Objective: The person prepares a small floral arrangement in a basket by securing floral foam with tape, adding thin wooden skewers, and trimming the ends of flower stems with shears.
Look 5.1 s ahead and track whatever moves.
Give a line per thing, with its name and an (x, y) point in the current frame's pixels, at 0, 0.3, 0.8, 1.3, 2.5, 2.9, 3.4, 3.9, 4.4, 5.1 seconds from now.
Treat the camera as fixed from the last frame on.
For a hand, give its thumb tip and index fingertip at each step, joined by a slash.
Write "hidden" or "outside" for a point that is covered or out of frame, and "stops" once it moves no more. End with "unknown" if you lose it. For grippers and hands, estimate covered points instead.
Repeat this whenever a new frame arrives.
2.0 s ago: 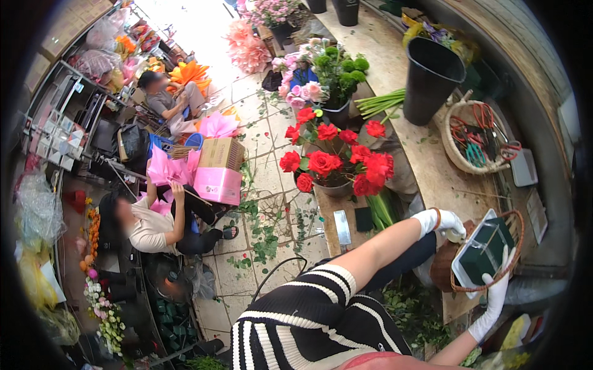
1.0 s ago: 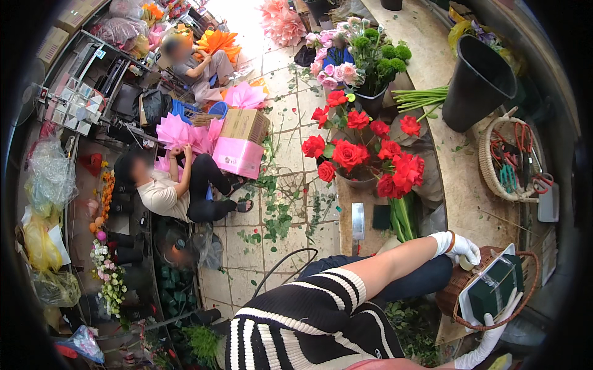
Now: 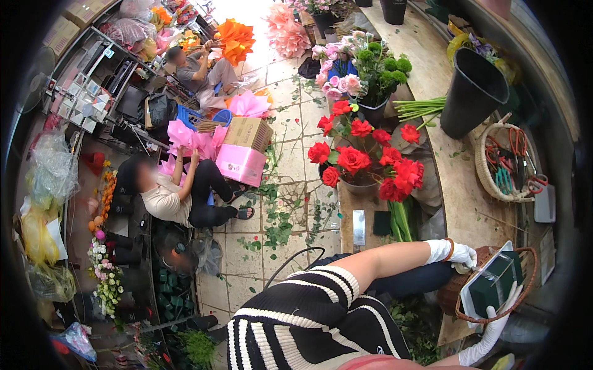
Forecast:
roll of clear tape: (461, 267) (462, 268) (460, 268) (458, 268) (473, 270) (507, 280) (513, 281) (511, 291) (522, 312) (535, 324)
left hand: (470, 268)/(473, 266) (470, 269)/(472, 266) (469, 267)/(471, 265) (461, 267)/(471, 263) (468, 273)/(476, 267) (502, 286)/(511, 275) (506, 284)/(519, 268) (488, 302)/(518, 262) (487, 296)/(505, 282) (485, 293)/(502, 281)

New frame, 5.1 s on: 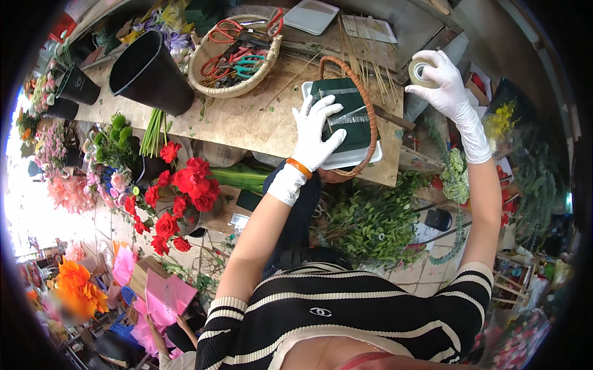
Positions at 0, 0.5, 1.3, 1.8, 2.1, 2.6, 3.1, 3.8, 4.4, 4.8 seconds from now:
roll of clear tape: (423, 73) (418, 102) hidden hidden hidden hidden hidden hidden hidden hidden
left hand: (343, 135)/(339, 110) (341, 137)/(338, 111) (341, 136)/(338, 111) (349, 131)/(344, 105) (347, 133)/(341, 102) (303, 180)/(285, 156) (302, 175)/(283, 152) unknown
right hand: (412, 89)/(428, 78) (405, 107)/(419, 106) (377, 123)/(373, 120) (386, 121)/(384, 113) (380, 140)/(384, 127) (383, 143)/(384, 132) (388, 139)/(389, 132) (402, 103)/(399, 92) (393, 102)/(385, 86) (401, 94)/(393, 92)

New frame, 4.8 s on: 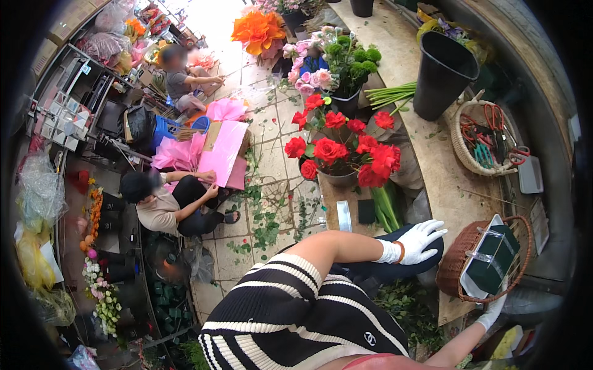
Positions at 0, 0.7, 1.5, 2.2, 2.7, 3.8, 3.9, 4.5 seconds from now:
left hand: (433, 252)/(445, 230) (432, 252)/(446, 230) (433, 251)/(445, 231) (434, 255)/(446, 233) (425, 256)/(437, 234) (403, 238)/(408, 216) (401, 235)/(405, 213) (393, 225)/(395, 204)
right hand: (506, 287)/(504, 279) (472, 299)/(475, 292) (470, 298)/(474, 297) (461, 310)/(463, 312) (462, 310)/(464, 312) (461, 306)/(463, 311) stops

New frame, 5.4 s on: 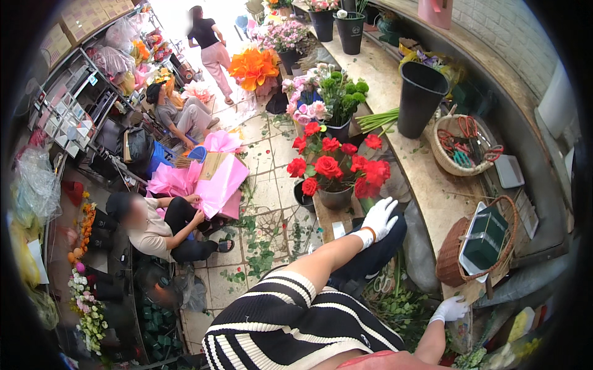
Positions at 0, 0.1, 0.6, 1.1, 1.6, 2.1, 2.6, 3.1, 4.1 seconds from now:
left hand: (396, 218)/(396, 201) (399, 221)/(400, 204) (403, 229)/(404, 212) (400, 231)/(400, 213) (400, 232)/(401, 214) (418, 240)/(422, 222) (428, 240)/(434, 222) (430, 239)/(436, 222) (431, 256)/(444, 245)
right hand: (464, 296)/(467, 302) (463, 297)/(467, 303) (464, 297)/(468, 304) (465, 297)/(468, 303) (463, 296)/(466, 302) (464, 298)/(465, 303) (493, 275)/(489, 269) (484, 287)/(481, 281) (479, 280)/(482, 274)

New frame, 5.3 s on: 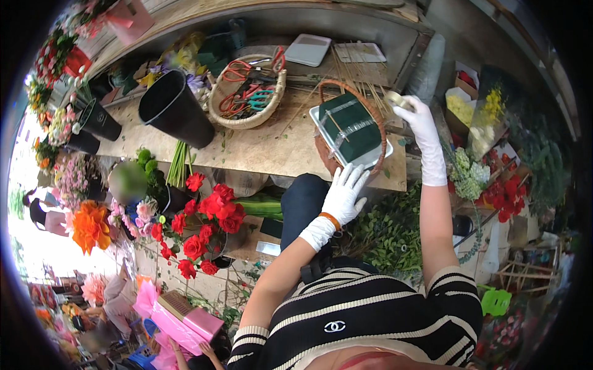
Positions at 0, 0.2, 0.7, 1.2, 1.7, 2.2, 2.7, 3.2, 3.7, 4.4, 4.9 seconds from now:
roll of clear tape: (397, 101) (378, 90) (365, 92) (349, 111) (355, 121) (344, 121) (319, 156) (318, 161) (308, 150) (320, 164) (309, 152)
left hand: (363, 200)/(367, 171) (363, 201)/(367, 171) (347, 112)/(340, 90) (355, 113)/(348, 105) (355, 124)/(348, 114) (336, 115)/(338, 118) (314, 146)/(318, 152) (316, 153)/(318, 152) (309, 144)/(311, 145) (322, 157)/(321, 158) (310, 146)/(313, 143)
right hand: (395, 109)/(396, 103) (376, 101)/(378, 94) (369, 87)/(364, 94) (377, 91)/(366, 92) (382, 117)/(376, 104) stops

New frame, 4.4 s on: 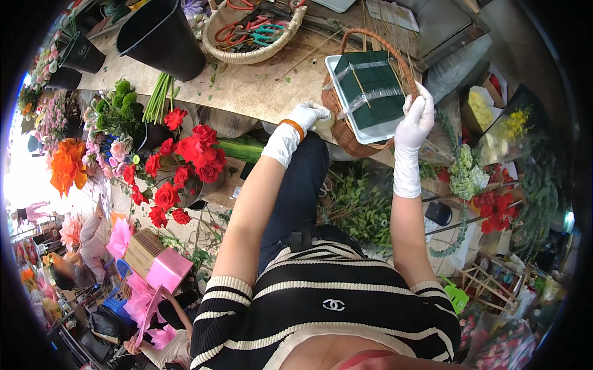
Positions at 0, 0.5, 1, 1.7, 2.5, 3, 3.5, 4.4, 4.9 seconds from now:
wicker basket with green floral foam on a white tray: (369, 94) (367, 92) (362, 92) (355, 96) (364, 96) (369, 95) (370, 99) (369, 100) (365, 100)
roll of clear tape: (323, 119) (313, 102) hidden hidden (318, 61) (361, 52) (374, 55) (434, 49) (411, 80)
left hand: (328, 113)/(327, 113) (317, 96)/(319, 93) (326, 87)/(323, 88) (316, 96)/(316, 88) (321, 60)/(317, 52) (366, 62)/(356, 49) (368, 78)/(361, 45) (366, 82)/(356, 57) (359, 80)/(352, 57)
right hand: (421, 96)/(413, 83) (420, 95)/(412, 80) (419, 89)/(414, 75) (408, 92)/(399, 78) (405, 99)/(396, 85) (418, 67)/(398, 64) (372, 69)/(375, 59) (422, 59)/(440, 56) (402, 83)/(406, 84)

